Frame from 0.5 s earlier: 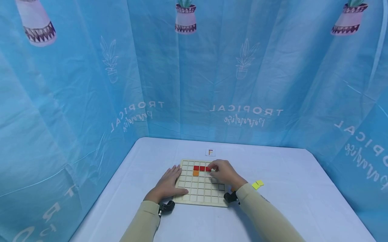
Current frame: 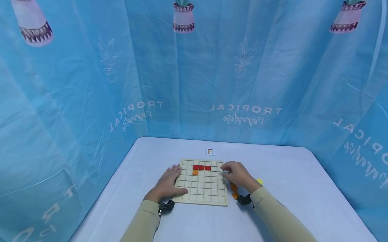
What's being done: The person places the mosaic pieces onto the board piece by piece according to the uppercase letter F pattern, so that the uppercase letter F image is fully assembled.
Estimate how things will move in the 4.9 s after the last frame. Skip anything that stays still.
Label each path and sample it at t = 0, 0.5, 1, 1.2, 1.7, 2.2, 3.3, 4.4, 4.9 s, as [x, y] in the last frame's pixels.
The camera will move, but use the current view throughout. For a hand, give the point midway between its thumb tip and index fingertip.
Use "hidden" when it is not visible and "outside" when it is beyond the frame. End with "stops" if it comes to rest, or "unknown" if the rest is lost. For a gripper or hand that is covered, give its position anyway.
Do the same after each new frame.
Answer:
orange square mosaic tile: hidden [233, 182] [233, 182] [233, 182] [233, 181] [233, 181] [232, 180] [225, 176] [219, 175]
right hand: [217, 171] [225, 177] [229, 180] [229, 180] [229, 180] [228, 180] [227, 179] [220, 175] [214, 174]

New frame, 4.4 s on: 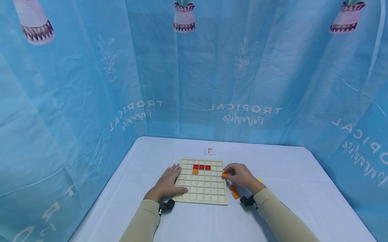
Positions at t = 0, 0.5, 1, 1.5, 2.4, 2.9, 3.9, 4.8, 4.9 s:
orange square mosaic tile: [225, 175] [219, 175] [213, 176] [205, 177] [196, 177] stops
right hand: [220, 174] [214, 173] [208, 174] [201, 175] [192, 175] [190, 175] [197, 176] [222, 180] [224, 181]

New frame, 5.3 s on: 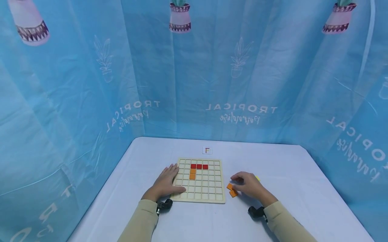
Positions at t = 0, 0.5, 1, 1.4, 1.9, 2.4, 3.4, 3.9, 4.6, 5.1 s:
orange square mosaic tile: [230, 187] [230, 186] [231, 186] [231, 185] [231, 184] [231, 180] [225, 169] [218, 167] [208, 167] [201, 172]
right hand: [227, 182] [224, 185] [224, 184] [226, 185] [226, 184] [225, 180] [220, 168] [213, 166] [203, 167] [196, 171]

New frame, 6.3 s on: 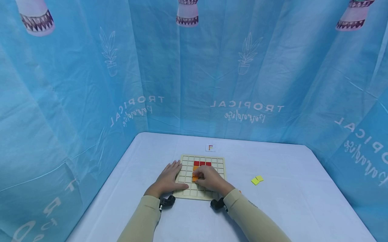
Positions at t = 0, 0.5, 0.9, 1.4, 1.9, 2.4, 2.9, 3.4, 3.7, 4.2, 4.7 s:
right hand: [190, 177] [190, 178] [197, 173] [224, 166] [230, 178] [229, 187] stops

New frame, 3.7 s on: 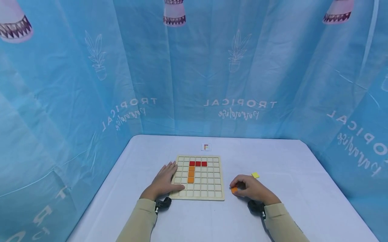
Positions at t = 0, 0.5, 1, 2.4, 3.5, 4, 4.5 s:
orange square mosaic tile: [234, 190] [234, 190] [233, 189] [210, 176] [191, 183] stops
right hand: [227, 189] [227, 189] [226, 188] [204, 176] [185, 183] stops

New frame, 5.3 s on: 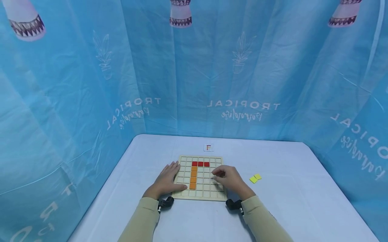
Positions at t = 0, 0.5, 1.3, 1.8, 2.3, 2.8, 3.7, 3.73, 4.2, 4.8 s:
yellow square mosaic tile: [258, 177] [258, 177] [258, 177] [259, 177] [258, 176] [258, 174] [235, 167] [233, 167] [220, 168] [205, 173]
right hand: [209, 175] [235, 169] [253, 175] [253, 177] [253, 175] [252, 172] [229, 166] [227, 165] [214, 167] [200, 172]

